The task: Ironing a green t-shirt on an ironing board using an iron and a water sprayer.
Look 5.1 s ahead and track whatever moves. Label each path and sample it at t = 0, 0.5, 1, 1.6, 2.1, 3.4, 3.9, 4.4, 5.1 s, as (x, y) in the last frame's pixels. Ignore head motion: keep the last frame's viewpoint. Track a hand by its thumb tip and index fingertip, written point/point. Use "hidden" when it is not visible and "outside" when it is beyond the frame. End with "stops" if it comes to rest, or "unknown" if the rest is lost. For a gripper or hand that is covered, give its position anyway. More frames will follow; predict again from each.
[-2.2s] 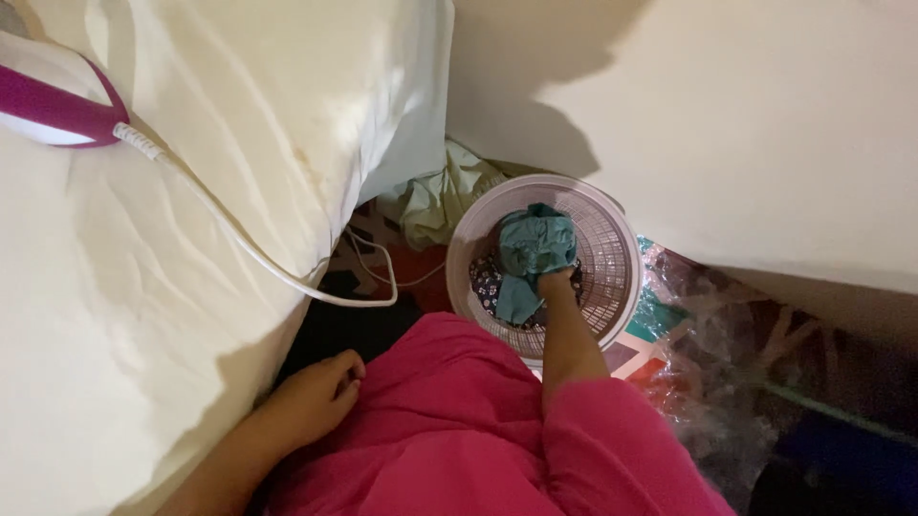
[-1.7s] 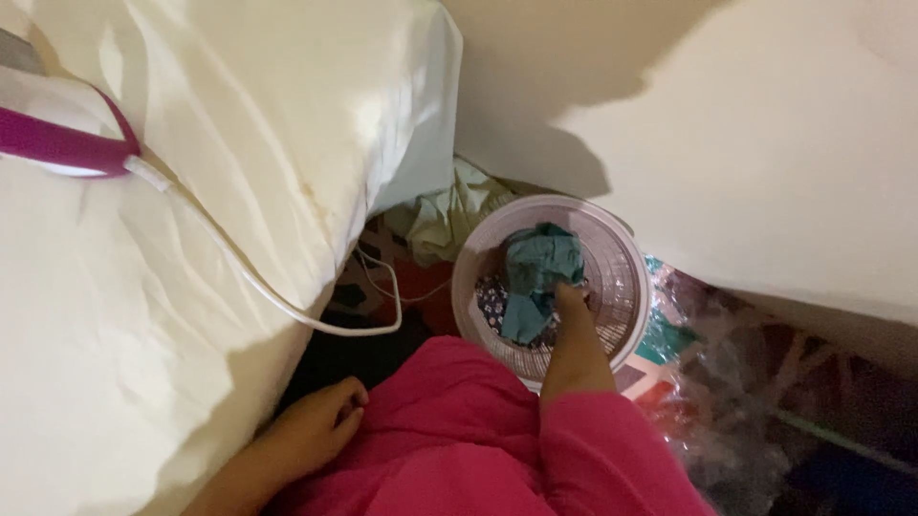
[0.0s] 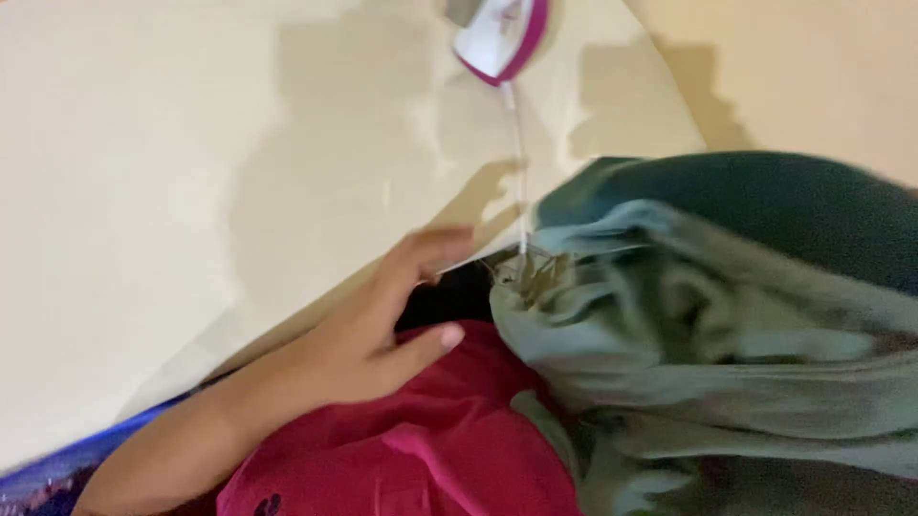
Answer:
green polo t-shirt: hidden (490, 178) (304, 172) (295, 175) (305, 182) (281, 185) (6, 280) (61, 179) (231, 222)
left hand: (454, 328)/(464, 245) outside/(8, 174) (46, 5)/outside (250, 86)/(237, 77) (218, 79)/(216, 73) (55, 53)/(40, 18) unknown

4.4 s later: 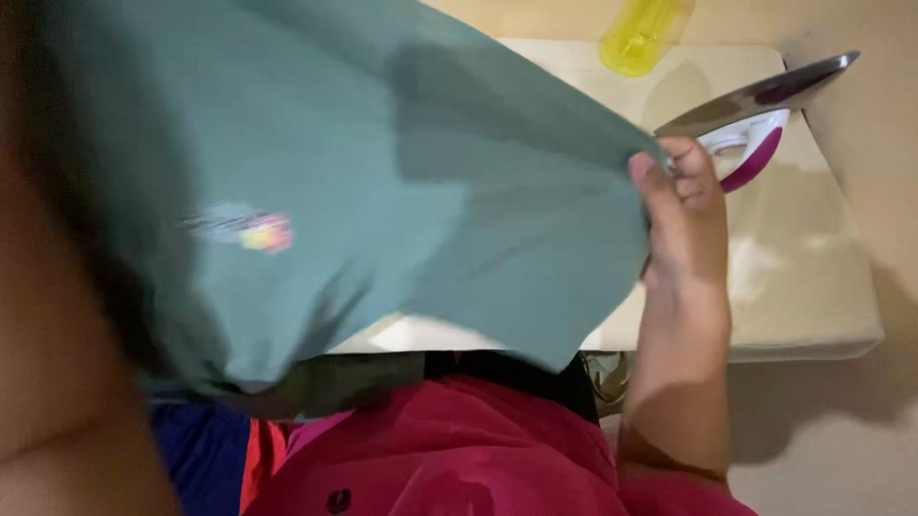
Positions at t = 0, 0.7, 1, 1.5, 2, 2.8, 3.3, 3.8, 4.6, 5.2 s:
green polo t-shirt: (316, 201) (373, 241) (376, 239) (377, 244) (376, 240) (384, 240) (373, 244) stops
yellow spray bottle: (643, 32) (643, 32) (643, 32) (643, 32) (643, 32) (643, 32) (650, 28) (628, 15) (653, 297) (599, 196)
right hand: (637, 155)/(648, 147) (609, 157)/(601, 163) (623, 175)/(634, 185) (609, 169)/(609, 162) (610, 144)/(613, 134) (597, 197)/(605, 173) outside outside (602, 218)/(600, 266) (605, 148)/(598, 147)

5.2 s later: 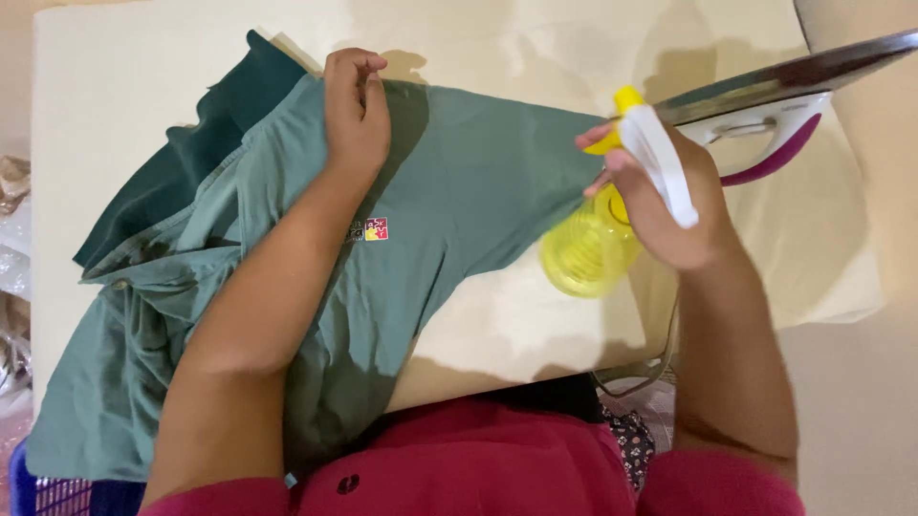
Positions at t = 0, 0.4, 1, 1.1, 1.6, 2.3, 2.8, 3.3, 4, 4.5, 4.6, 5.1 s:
white and magenta iron: (753, 126) (753, 126) (753, 126) (753, 126) (753, 126) (753, 126) (753, 126) (753, 126) (749, 84) (498, 197) (498, 194) (495, 180)
yellow spray bottle: (605, 222) (610, 237) (657, 306) (636, 307) (662, 211) outside outside stops
left hand: (367, 78)/(383, 68) (379, 82)/(390, 68) (383, 80)/(392, 65) (375, 70)/(382, 59) (369, 65)/(376, 52) (387, 73)/(392, 58) (415, 100)/(418, 85) (417, 108)/(425, 75) (409, 107)/(423, 64) (402, 100)/(402, 65) (402, 101)/(398, 64) (404, 100)/(390, 53)
right hand: (609, 156)/(595, 146) (623, 231)/(665, 166) (617, 235)/(603, 245) (585, 249)/(564, 247) (628, 147)/(626, 137) outside (545, 240)/(536, 197) (590, 256)/(581, 220) (761, 111)/(805, 79) (500, 161)/(497, 147) (486, 151)/(495, 145) (498, 125)/(500, 135)

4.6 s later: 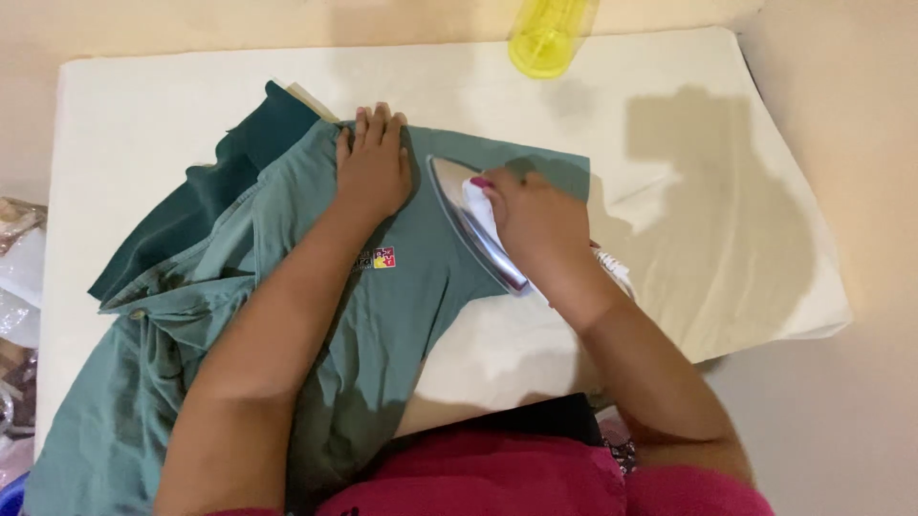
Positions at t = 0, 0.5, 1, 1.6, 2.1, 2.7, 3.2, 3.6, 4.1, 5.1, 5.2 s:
white and magenta iron: (496, 229) (492, 217) (487, 203) (619, 207) (493, 230) (478, 173) (572, 187) (656, 208) (532, 245) (750, 141) (715, 127)
right hand: (483, 191)/(490, 186) (493, 169)/(495, 177) (471, 155)/(490, 160) (637, 155)/(640, 167) (488, 186)/(501, 189) (469, 122)/(489, 123) (584, 127)/(598, 138) (684, 163)/(691, 175) (552, 206)/(545, 192) (823, 142)/(800, 155) (786, 140)/(751, 133)

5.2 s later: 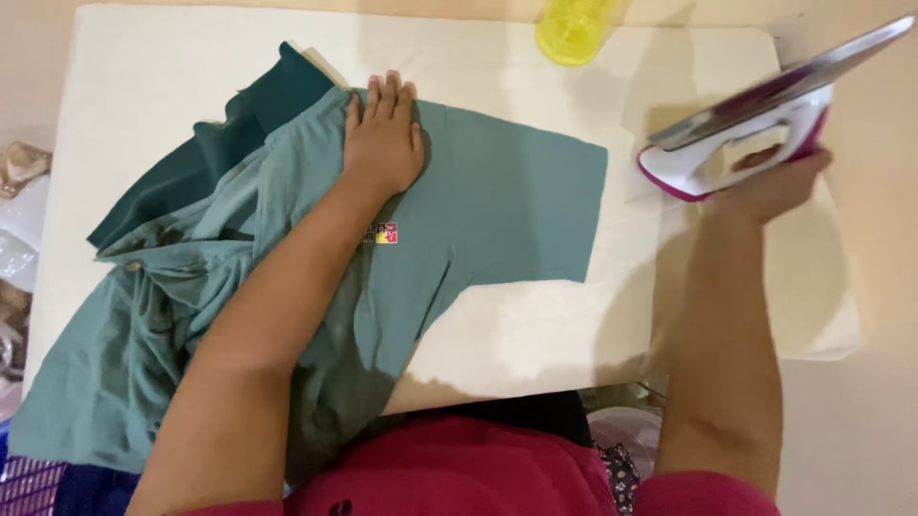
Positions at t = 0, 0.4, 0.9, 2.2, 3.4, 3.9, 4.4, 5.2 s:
white and magenta iron: (749, 133) (708, 151) (708, 151) (717, 149) (532, 154) (537, 158) (544, 240) (579, 250)
right hand: (821, 154)/(784, 144) (812, 183)/(822, 179) (349, 285)/(339, 273) (709, 176)/(781, 157) (478, 126)/(506, 109) (501, 116)/(526, 139) (530, 241)/(549, 254) (559, 256)/(578, 262)

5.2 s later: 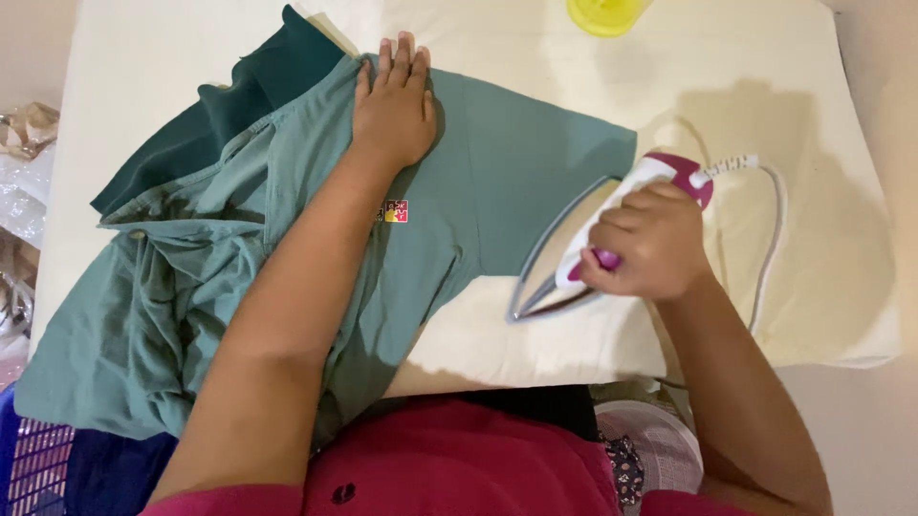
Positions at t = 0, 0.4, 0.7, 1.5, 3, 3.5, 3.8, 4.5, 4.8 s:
white and magenta iron: (605, 238) (693, 246) (670, 187) (532, 168) (509, 98) (642, 135) (666, 158) (771, 115) (775, 110)
right hand: (584, 243)/(603, 251) (692, 202)/(721, 251) (682, 123)/(705, 151) (541, 125)/(539, 112) (520, 47)/(518, 30) (658, 81)/(666, 77) (679, 115)/(686, 100) (833, 143)/(792, 146) (819, 157)/(828, 145)

